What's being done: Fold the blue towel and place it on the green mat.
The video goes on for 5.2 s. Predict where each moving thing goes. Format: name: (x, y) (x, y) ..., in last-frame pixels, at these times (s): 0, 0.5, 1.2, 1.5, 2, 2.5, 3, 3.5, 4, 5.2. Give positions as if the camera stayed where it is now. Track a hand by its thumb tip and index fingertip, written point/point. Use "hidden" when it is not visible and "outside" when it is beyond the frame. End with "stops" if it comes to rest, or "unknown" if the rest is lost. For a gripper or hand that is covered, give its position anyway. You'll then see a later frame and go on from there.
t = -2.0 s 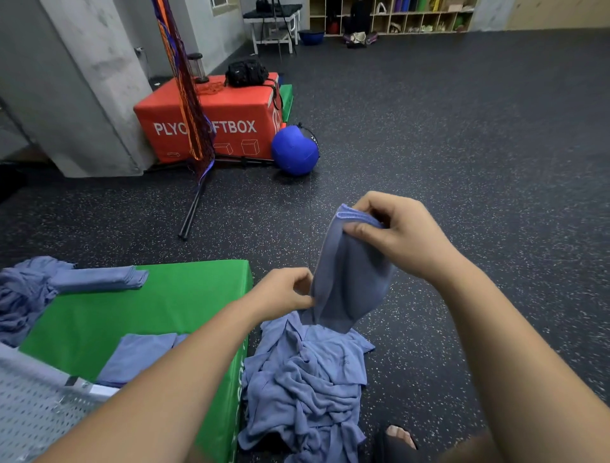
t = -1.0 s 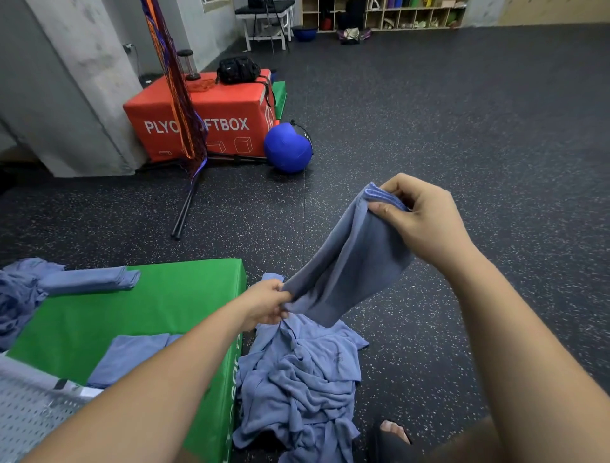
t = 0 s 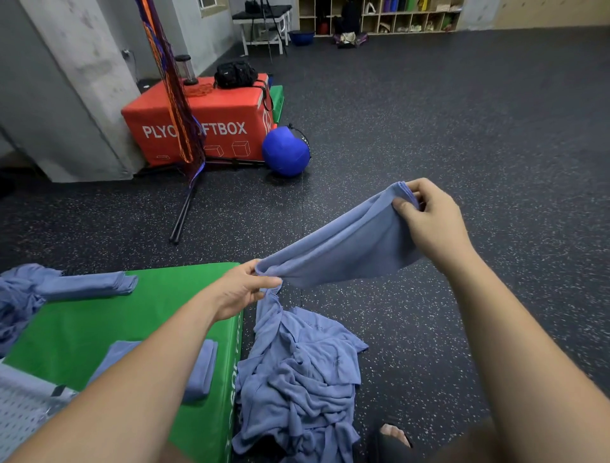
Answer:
blue towel: (348, 246) (329, 255) (312, 283) (304, 287) (283, 270) (230, 292) (161, 343) (166, 359) (172, 350) (189, 346)
left hand: (282, 285)/(279, 268) (255, 246)/(262, 255) (294, 242)/(284, 255) (301, 250)/(299, 250) (297, 262)/(292, 239) (222, 278)/(230, 260) (159, 335)/(162, 325) (160, 359)/(156, 352) (178, 361)/(176, 351) (284, 381)/(285, 377)
right hand: (400, 199)/(397, 197) (395, 206)/(398, 214) (331, 236)/(339, 244) (308, 249)/(316, 255) (318, 260)/(297, 248) (274, 306)/(272, 290) (201, 346)/(208, 336) (192, 356)/(203, 347) (189, 369)/(193, 348) (343, 386)/(344, 372)

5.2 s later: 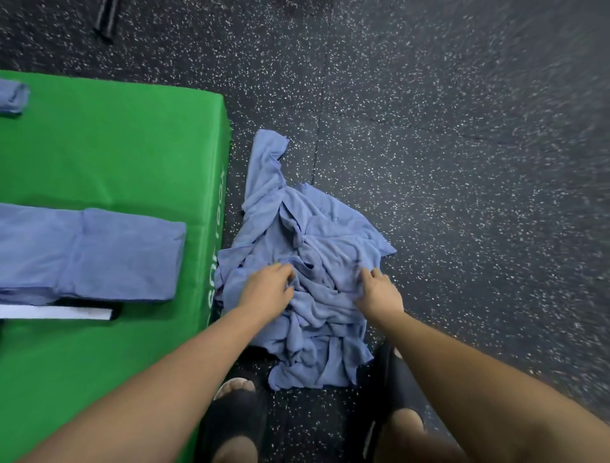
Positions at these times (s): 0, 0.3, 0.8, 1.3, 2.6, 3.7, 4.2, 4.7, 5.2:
blue towel: (335, 263) (341, 265) (354, 258) (359, 252) (419, 171) (389, 201) (423, 191) (363, 276) (363, 276)
left hand: (288, 289)/(289, 284) (294, 287)/(295, 280) (349, 270)/(355, 234) (391, 210)/(387, 182) unknown
right hand: (361, 298)/(364, 282) (374, 291)/(368, 279) (378, 242)/(381, 245) (452, 168)/(482, 172) unknown

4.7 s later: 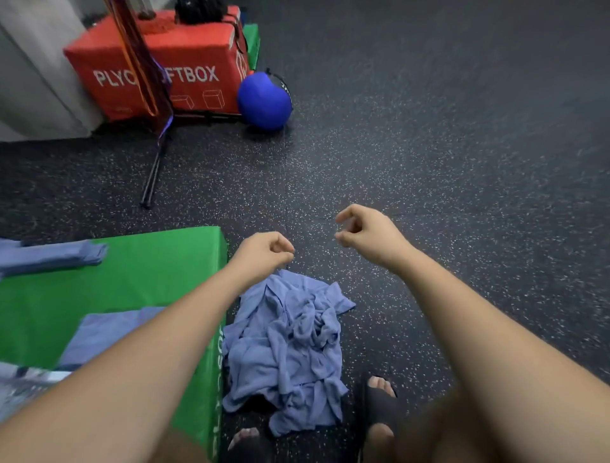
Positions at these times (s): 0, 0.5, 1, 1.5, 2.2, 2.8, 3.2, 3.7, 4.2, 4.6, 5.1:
blue towel: (310, 320) (310, 320) (319, 313) (320, 315) (309, 230) (301, 279) (309, 269) (354, 263) (341, 266) (307, 272) (319, 250)
left hand: (290, 258)/(291, 256) (309, 296)/(310, 293) (314, 314)/(301, 301) (316, 289)/(316, 296) (287, 204)/(289, 203) (290, 200)/(287, 196) (303, 225)/(308, 236) (340, 239)/(319, 222) (298, 191)/(300, 192) (308, 187)/(308, 183) (298, 228)/(297, 225)
right hand: (338, 234)/(337, 223) (348, 285)/(348, 284) (326, 317)/(332, 303) (319, 292)/(323, 293) (319, 192)/(317, 194) (312, 191)/(322, 206) (315, 217)/(319, 205) (323, 188)/(329, 176) (329, 204)/(345, 186) (314, 193)/(333, 209) (331, 163)/(332, 180)

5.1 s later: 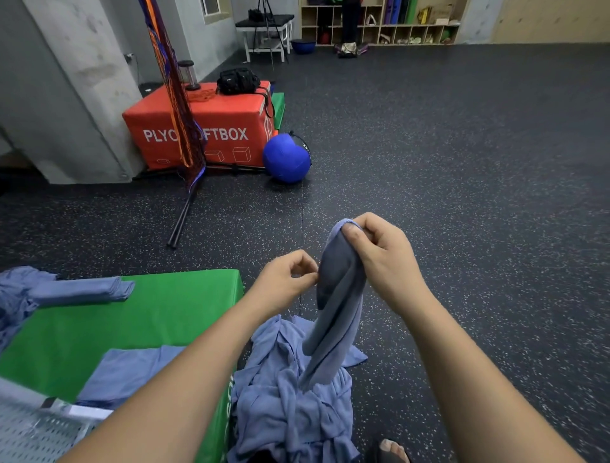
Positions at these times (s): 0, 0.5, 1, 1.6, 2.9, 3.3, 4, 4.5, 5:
blue towel: (336, 301) (360, 290) (364, 273) (336, 324) (310, 304) (294, 313) (297, 300) (301, 290) (312, 299)
left hand: (317, 279)/(317, 276) (323, 269)/(319, 264) (280, 252)/(281, 255) (324, 245)/(316, 254) (302, 232)/(307, 235) (295, 231)/(299, 238) (282, 233)/(286, 239) (273, 228)/(278, 235) (278, 225)/(281, 231)
right hand: (349, 227)/(349, 241) (385, 211)/(383, 219) (432, 201)/(425, 208) (352, 236)/(360, 252) (333, 266)/(337, 252) (313, 288)/(315, 271) (332, 293)/(339, 292) (342, 262)/(351, 257) (349, 241)/(362, 241)

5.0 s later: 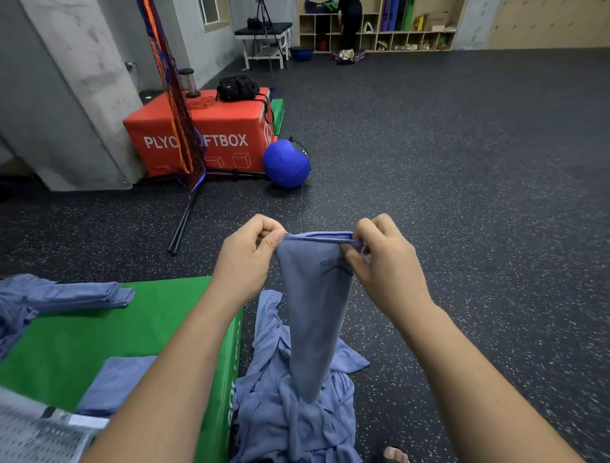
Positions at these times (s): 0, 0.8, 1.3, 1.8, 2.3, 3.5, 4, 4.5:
blue towel: (315, 305) (328, 303) (330, 316) (355, 300) (347, 289) (367, 303) (343, 316) (325, 317)
left hand: (280, 232)/(283, 238) (300, 237)/(302, 241) (325, 279)/(316, 259) (341, 290)/(338, 280) (312, 325)/(303, 325) (290, 342)/(280, 341) (242, 332)/(240, 332) (275, 294)/(272, 296)
right hand: (351, 247)/(364, 248) (351, 254)/(362, 233) (334, 239)/(340, 241) (356, 222)/(361, 223) (369, 214)/(372, 217) (428, 203)/(429, 209) (438, 227)/(437, 232) (377, 242)/(381, 249)

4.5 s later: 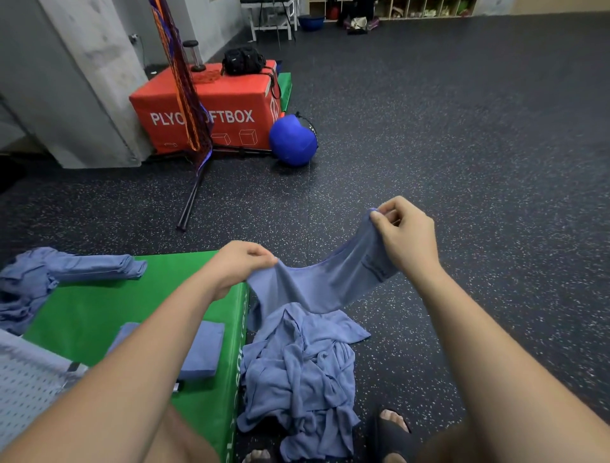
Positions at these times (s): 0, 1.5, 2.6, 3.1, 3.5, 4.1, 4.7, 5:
blue towel: (324, 284) (305, 296) (306, 303) (316, 270) (283, 268) (276, 264) (297, 263) (298, 272)
left hand: (276, 263)/(274, 265) (299, 249)/(303, 245) (303, 249)/(300, 247) (281, 231)/(277, 223) (276, 221)/(270, 215) (266, 215)/(260, 210) (268, 219)/(267, 213) (283, 228)/(283, 222)
right hand: (376, 213)/(380, 220) (300, 252)/(311, 254) (305, 254)/(308, 251) (349, 245)/(345, 233) (340, 254)/(334, 249) (321, 275)/(315, 261) (346, 246)/(351, 240) (340, 262)/(325, 229)

